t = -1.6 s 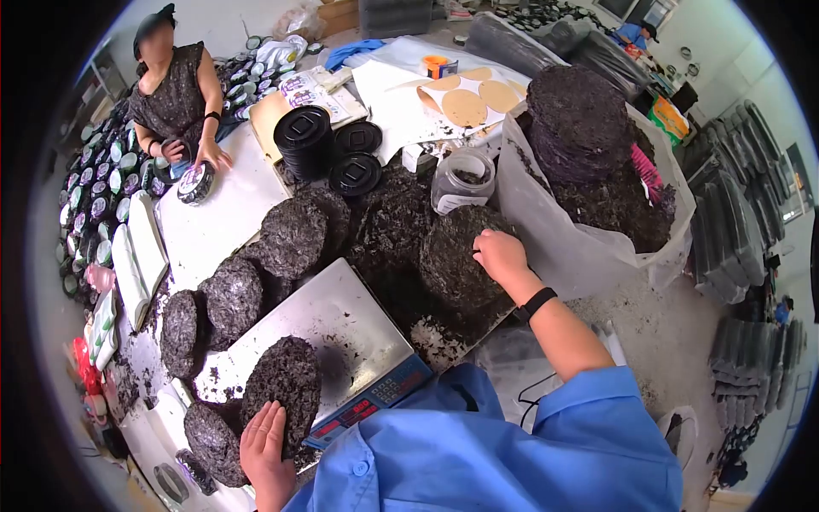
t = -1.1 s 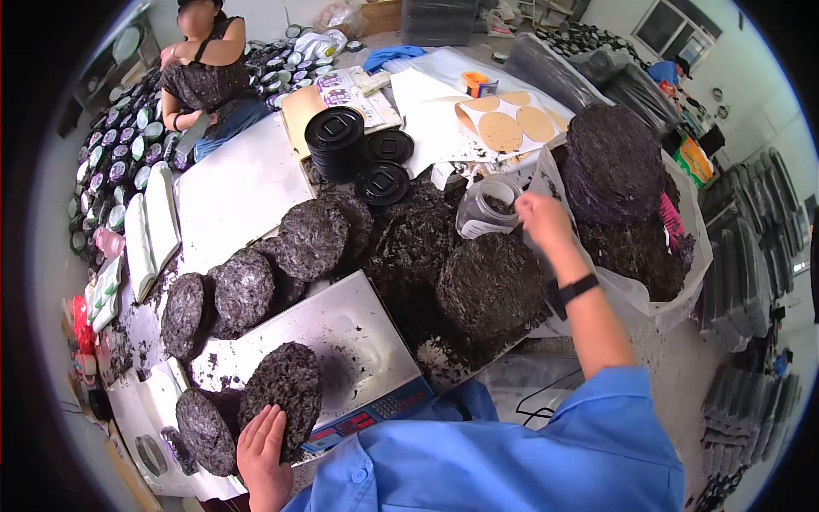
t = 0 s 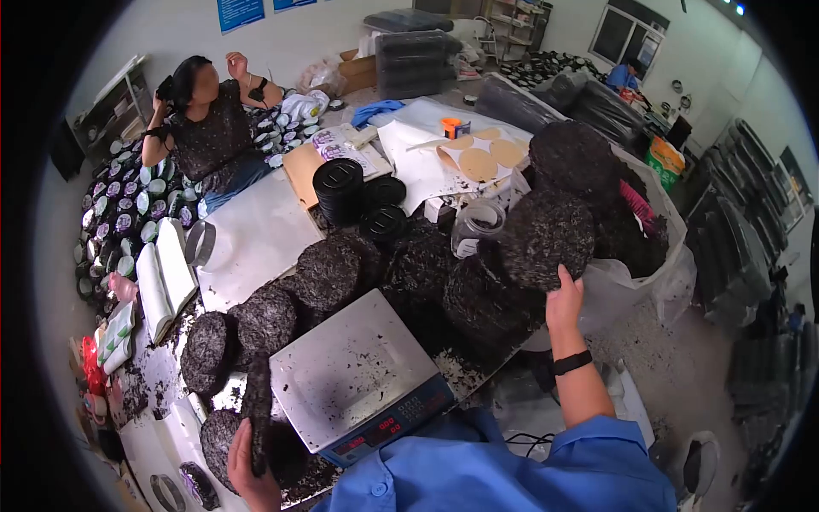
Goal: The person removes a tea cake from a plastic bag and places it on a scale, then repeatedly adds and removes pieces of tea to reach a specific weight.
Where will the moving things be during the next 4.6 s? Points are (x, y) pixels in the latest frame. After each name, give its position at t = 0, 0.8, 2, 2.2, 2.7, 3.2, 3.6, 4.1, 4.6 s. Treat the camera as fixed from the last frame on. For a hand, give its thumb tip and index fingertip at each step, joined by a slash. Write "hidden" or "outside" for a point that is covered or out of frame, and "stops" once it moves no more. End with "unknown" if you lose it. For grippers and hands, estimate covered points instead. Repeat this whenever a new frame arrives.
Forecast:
round dark tea cake: (258, 412) (252, 407) (352, 383) hidden hidden hidden hidden hidden hidden
round dark tea cake: (548, 239) (355, 355) hidden hidden hidden hidden hidden hidden hidden
round dark tea cake: (489, 294) (492, 288) (349, 347) (348, 355) (348, 355) (340, 360) (330, 349) (336, 361) (334, 362)
left hand: (258, 456)/(244, 424) (244, 439)/(234, 431) (230, 427)/(227, 411) (224, 433)/(220, 420) (300, 395)/(276, 373) (365, 413)/(340, 366) (346, 402)/(329, 366) (353, 413)/(347, 382) (355, 415)/(345, 382)
right hand: (551, 270)/(554, 254) (494, 314)/(501, 283) (400, 334)/(401, 312) (436, 318)/(441, 296) (388, 307)/(390, 280) (378, 332)/(373, 318) (380, 351)/(378, 323) (383, 343)/(371, 321) (401, 311)/(398, 279)

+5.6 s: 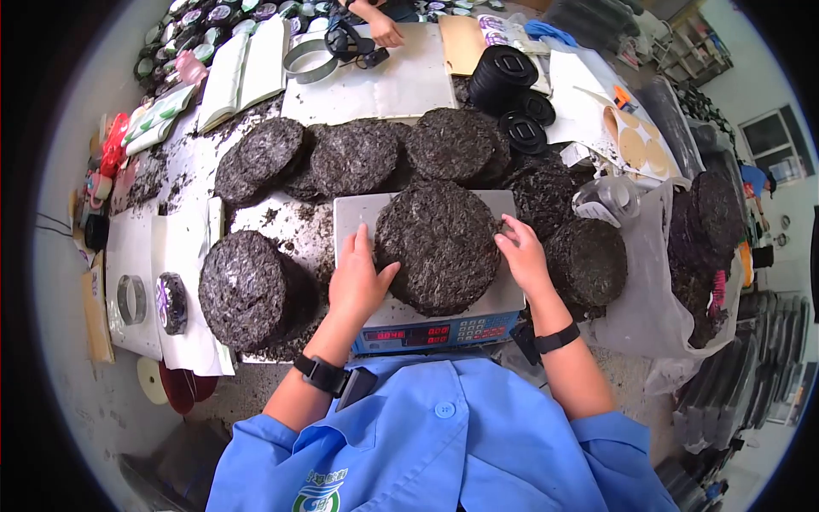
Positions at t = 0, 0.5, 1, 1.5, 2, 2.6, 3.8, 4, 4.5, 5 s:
round dark tea cake: (438, 246) (440, 243) (438, 242) (430, 218) (403, 138) stops
round dark tea cake: (242, 289) (242, 289) (242, 289) (242, 289) (235, 285) (218, 253) (447, 255) (439, 269) (436, 272) (414, 234)
left hand: (401, 266)/(371, 224) (428, 312)/(441, 257) (429, 313)/(443, 262) (347, 311)/(341, 256) (263, 336)/(238, 286) (181, 307)/(189, 286) (450, 323)/(449, 262) (449, 334)/(460, 281) (449, 337)/(460, 283) (386, 262)/(375, 238)
right hand: (498, 239)/(501, 222) (480, 283)/(479, 265) (543, 259)/(553, 240) (466, 217)/(466, 202) (433, 136)/(440, 132) (503, 228)/(491, 206) (498, 257)/(494, 240) (497, 264)/(496, 250) (486, 262)/(489, 259) (639, 247)/(650, 226)

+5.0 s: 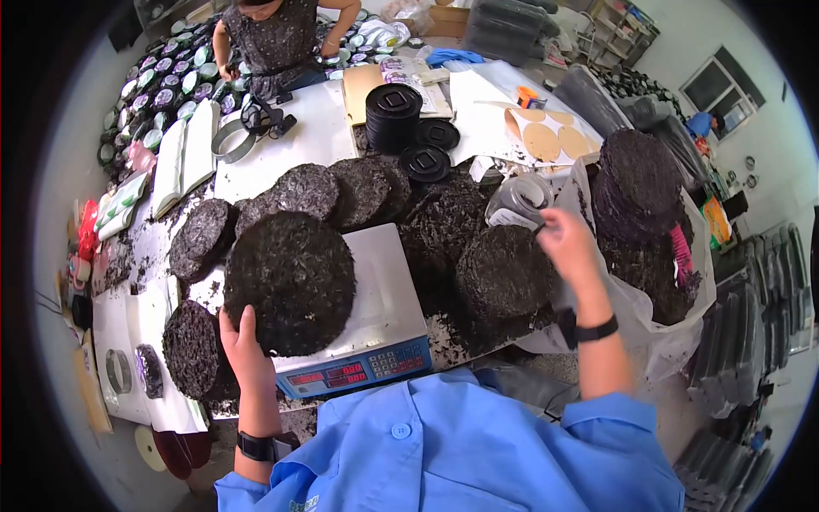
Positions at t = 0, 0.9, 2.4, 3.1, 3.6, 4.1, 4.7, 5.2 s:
round dark tea cake: (289, 283) (311, 300) (208, 285) hidden hidden hidden hidden hidden
round dark tea cake: (508, 269) (577, 247) (353, 302) hidden hidden hidden hidden hidden
round dark tea cake: hidden (506, 272) (440, 230) (345, 302) (345, 302) (348, 287) (347, 291) (328, 310)
left hand: (254, 308)/(249, 291) (297, 351)/(302, 312) (209, 335)/(205, 318) (279, 331)/(248, 283) (285, 341)/(249, 285) (351, 351)/(336, 304) (355, 355)/(349, 307) (253, 321)/(226, 287)
right hand: (533, 240)/(545, 212) (583, 278)/(587, 263) (466, 284)/(468, 256) (488, 308)/(483, 283) (444, 256)/(437, 233) (397, 254)/(391, 247) (420, 227)/(427, 229) (443, 274)/(436, 259)

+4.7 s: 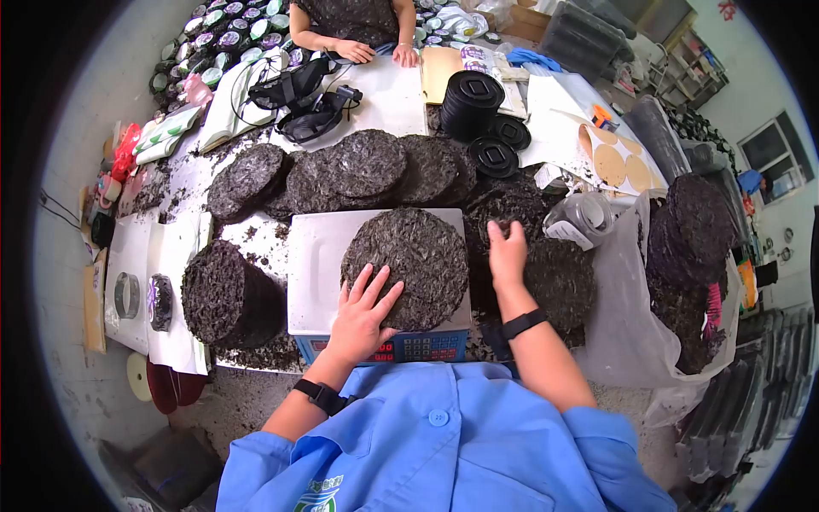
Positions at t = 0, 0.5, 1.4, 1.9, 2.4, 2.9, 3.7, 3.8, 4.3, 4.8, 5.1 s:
round dark tea cake: (404, 268) (391, 284) (394, 254) (400, 258) (399, 266) (399, 266) (359, 196) (331, 172) (280, 169) stops
round dark tea cake: (214, 291) (214, 291) (214, 291) (214, 291) (214, 291) (214, 291) (214, 291) (214, 291) (209, 290) (274, 255) (353, 259)
left hand: (393, 335)/(401, 284) (300, 278)/(279, 234) (364, 308)/(368, 257) (365, 312)/(373, 266) (355, 318)/(358, 260) (313, 281)/(305, 252) (246, 317)/(223, 261) (235, 338)/(216, 284) (219, 330)/(214, 300) (209, 282)/(212, 256) (286, 290)/(273, 254)
right hand: (489, 220)/(493, 224) (504, 273)/(499, 256) (435, 292)/(455, 267) (431, 276)/(441, 261) (511, 252)/(533, 224) (485, 239)/(495, 219) (384, 192)/(386, 184) (354, 158)/(356, 154) (293, 185)/(298, 179) (312, 283)/(323, 244) (391, 274)/(396, 253)

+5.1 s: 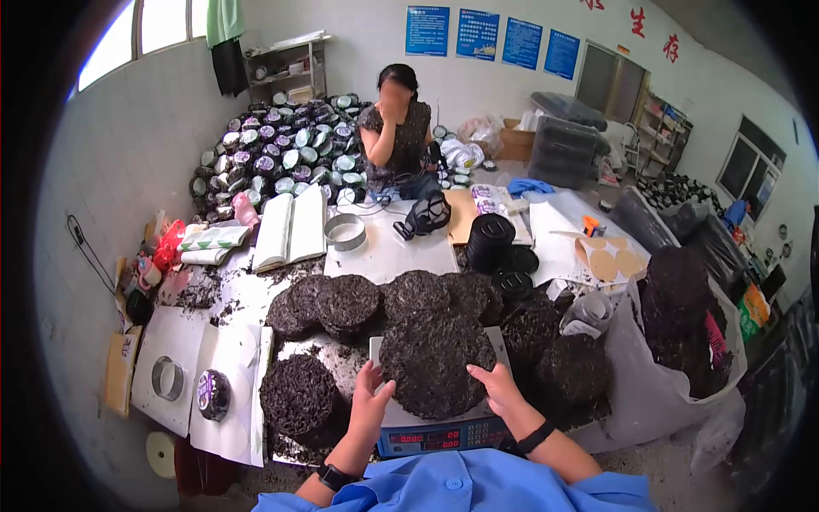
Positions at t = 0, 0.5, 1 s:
round dark tea cake: (436, 362) (459, 368) (458, 367)
left hand: (391, 383)/(374, 360) (390, 408)/(380, 387) (457, 412)/(457, 375)
right hand: (465, 369)/(464, 357) (572, 402)/(594, 369) (566, 398)/(582, 368)

